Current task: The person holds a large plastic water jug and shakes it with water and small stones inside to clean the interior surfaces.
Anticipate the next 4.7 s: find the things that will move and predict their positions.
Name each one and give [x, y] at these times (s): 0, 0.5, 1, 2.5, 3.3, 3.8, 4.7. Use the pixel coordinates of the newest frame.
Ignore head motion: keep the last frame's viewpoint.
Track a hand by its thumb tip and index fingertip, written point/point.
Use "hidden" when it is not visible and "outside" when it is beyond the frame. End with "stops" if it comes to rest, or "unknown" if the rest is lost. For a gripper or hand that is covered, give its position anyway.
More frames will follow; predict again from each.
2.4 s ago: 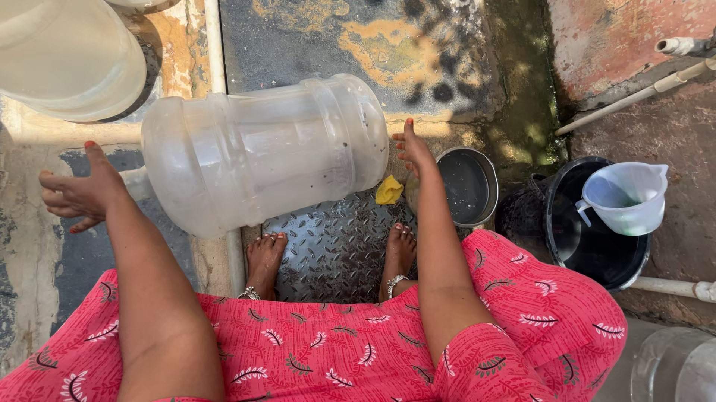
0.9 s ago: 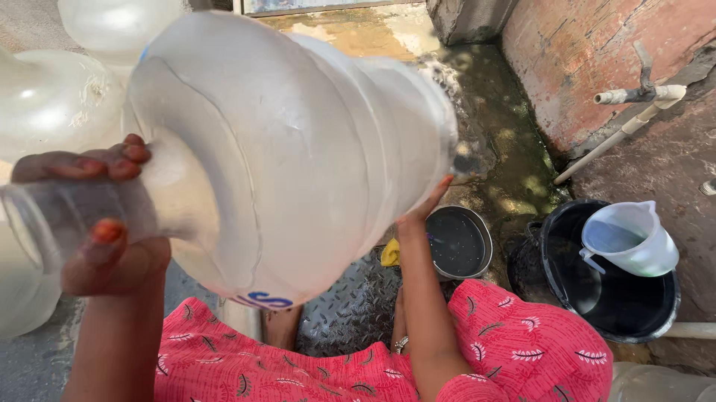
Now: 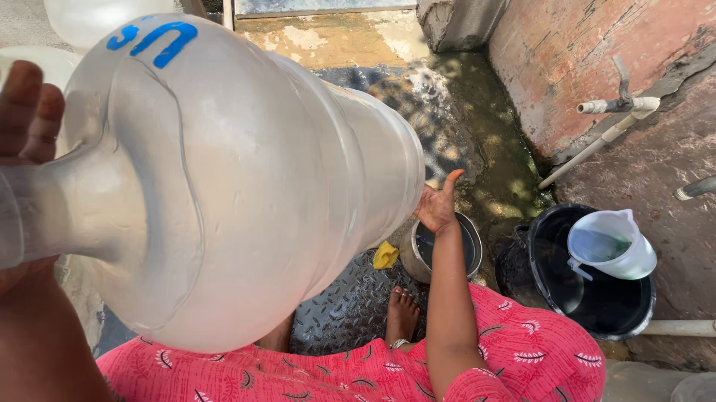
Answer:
large translucent plastic water jug with blue US lettering: [241, 179] [274, 201] [281, 214] [240, 172] [271, 215] [263, 194] [249, 206]
left hand: [69, 206]/[37, 164] [180, 177]/[150, 151] [192, 177]/[171, 150] outside [170, 182]/[149, 156] [87, 258]/[35, 185] [121, 203]/[106, 172]
right hand: [459, 174]/[400, 174] [394, 191]/[374, 191] [384, 195]/[372, 193] [463, 167]/[433, 133] [380, 209]/[365, 211] [426, 166]/[395, 167] [380, 182]/[365, 178]

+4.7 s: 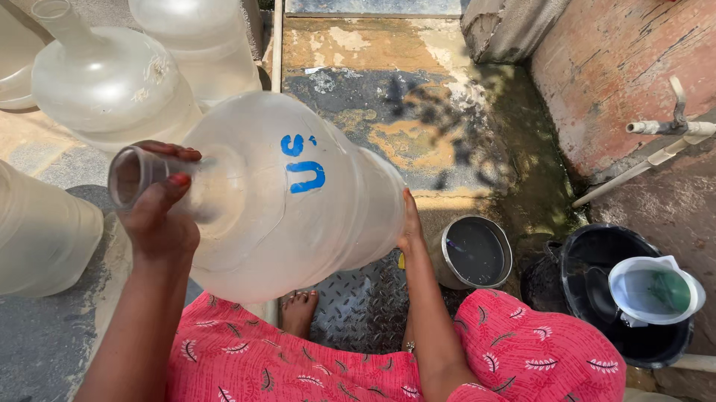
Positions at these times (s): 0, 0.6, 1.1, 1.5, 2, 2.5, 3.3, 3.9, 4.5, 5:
large translucent plastic water jug with blue US lettering: [285, 198] [287, 203] [285, 176] [284, 175] [275, 177] [288, 193] [285, 167] [297, 187] [276, 191] [285, 201]
left hand: [179, 182]/[168, 153] [183, 177]/[178, 151] [163, 145]/[152, 121] [107, 230]/[96, 196] [127, 222]/[117, 187] [178, 173]/[168, 145] [116, 180]/[96, 156] [179, 203]/[161, 172] [167, 166]/[148, 143] [185, 161]/[172, 139]
right hand: [410, 185]/[395, 181] [407, 199]/[387, 194] [410, 179]/[391, 177] [498, 170]/[469, 141] [465, 172]/[444, 156] [428, 193]/[399, 199] [452, 171]/[437, 162] [440, 186]/[424, 177] [415, 192]/[387, 195] [395, 200]/[371, 199]

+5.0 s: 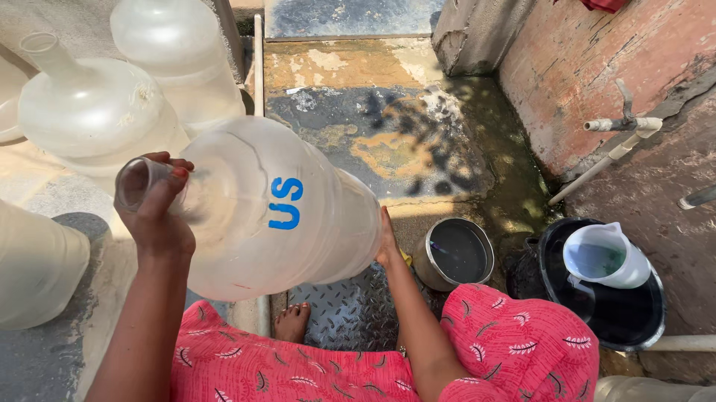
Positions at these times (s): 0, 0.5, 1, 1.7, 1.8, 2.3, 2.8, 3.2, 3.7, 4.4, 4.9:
large translucent plastic water jug with blue US lettering: [274, 209] [289, 166] [297, 180] [242, 180] [270, 180] [267, 192] [286, 192] [293, 222] [295, 164] [277, 172] [317, 117]
left hand: [172, 172]/[158, 151] [116, 250]/[105, 208] [70, 252]/[75, 218] [92, 267]/[73, 214] [148, 233]/[128, 183] [107, 346]/[93, 276] [124, 289]/[115, 242] [176, 169]/[172, 162] [116, 207]/[94, 161] [140, 161]/[117, 138] [138, 165]/[171, 187]
right hand: [384, 203]/[361, 203] [452, 175]/[441, 154] [491, 184]/[461, 148] [504, 165]/[437, 148] [448, 164]/[405, 158] [458, 168]/[431, 145] [441, 176]/[426, 165] [391, 207]/[378, 207] [460, 164]/[440, 147] [419, 176]/[399, 172] [450, 75]/[463, 51]

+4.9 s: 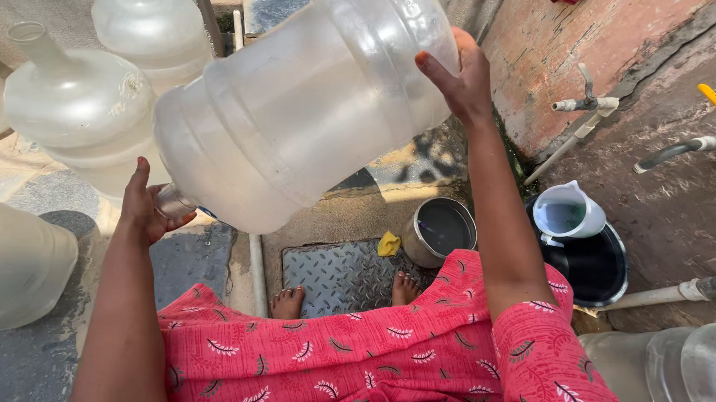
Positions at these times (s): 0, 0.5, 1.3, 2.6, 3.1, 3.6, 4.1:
large translucent plastic water jug with blue US lettering: [308, 106] [344, 117] [369, 90] [359, 138] [362, 93] [371, 109] [362, 101]
left hand: [138, 156]/[168, 180] [177, 146]/[188, 159] [137, 98]/[164, 112] [199, 123]/[208, 148] [190, 112]/[183, 101] [191, 106]/[210, 126] [188, 110]/[192, 107]
right hand: [426, 63]/[437, 44] [518, 78]/[500, 76] [533, 109]/[503, 94] [503, 110]/[493, 103] [546, 107]/[517, 85] [541, 118]/[523, 103] [523, 110]/[513, 92]

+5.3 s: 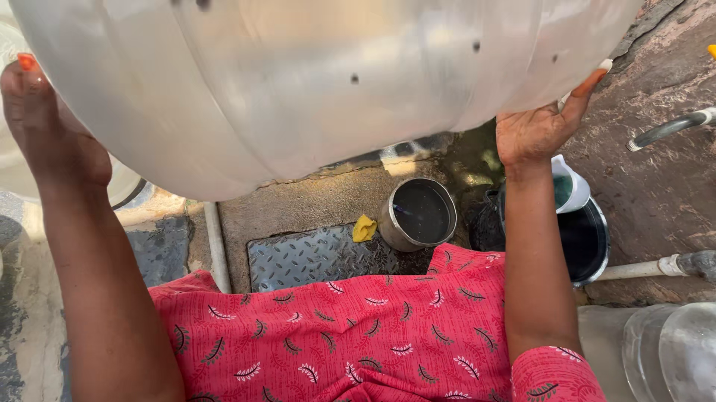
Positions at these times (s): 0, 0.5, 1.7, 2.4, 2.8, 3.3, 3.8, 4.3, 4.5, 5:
large translucent plastic water jug with blue US lettering: [319, 76] [334, 155] [329, 171] [316, 96] [320, 148] [328, 90] [328, 172] [354, 98] [327, 78] [328, 90]
left hand: [44, 79]/[50, 81] [108, 99]/[152, 139] [183, 138]/[176, 170] [75, 86]/[97, 101] [147, 111]/[158, 132] [63, 83]/[72, 93] [173, 137]/[170, 155] [50, 95]/[78, 85] [73, 83]/[112, 97] [115, 94]/[109, 82]
right hand: [584, 80]/[535, 41] [466, 111]/[453, 121] [436, 124]/[456, 152] [523, 91]/[475, 77] [439, 114]/[433, 123] [553, 91]/[526, 63] [437, 123]/[444, 149] [558, 98]/[522, 67] [550, 97]/[517, 71] [499, 98]/[492, 77]

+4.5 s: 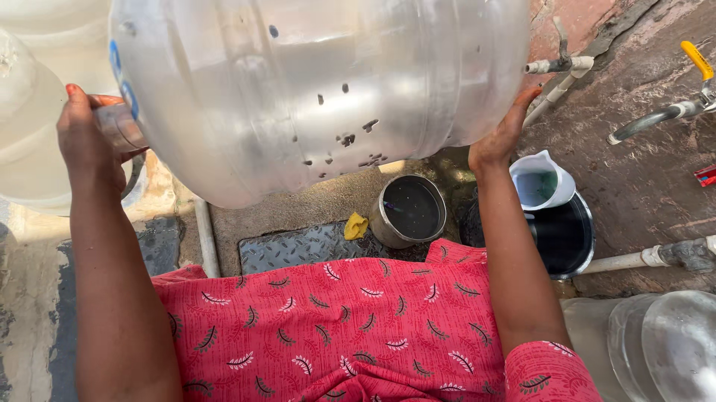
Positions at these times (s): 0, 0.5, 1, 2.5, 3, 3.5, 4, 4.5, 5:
large translucent plastic water jug with blue US lettering: [317, 83] [318, 94] [321, 91] [321, 164] [333, 101] [316, 180] [338, 95] [321, 176] [312, 60]
left hand: [66, 92]/[104, 106] [109, 101]/[103, 90] [76, 107]/[93, 121] [152, 121]/[157, 149] [56, 110]/[78, 109] [155, 137]/[164, 165] [67, 118]/[68, 108] [169, 149]/[165, 175] [2, 112]/[24, 76]
right hand: [531, 97]/[499, 74] [483, 98]/[476, 79] [535, 82]/[512, 53] [432, 119]/[437, 141] [522, 102]/[500, 74] [418, 138]/[429, 162] [538, 96]/[505, 66] [434, 130]/[426, 147] [591, 90]/[530, 55]

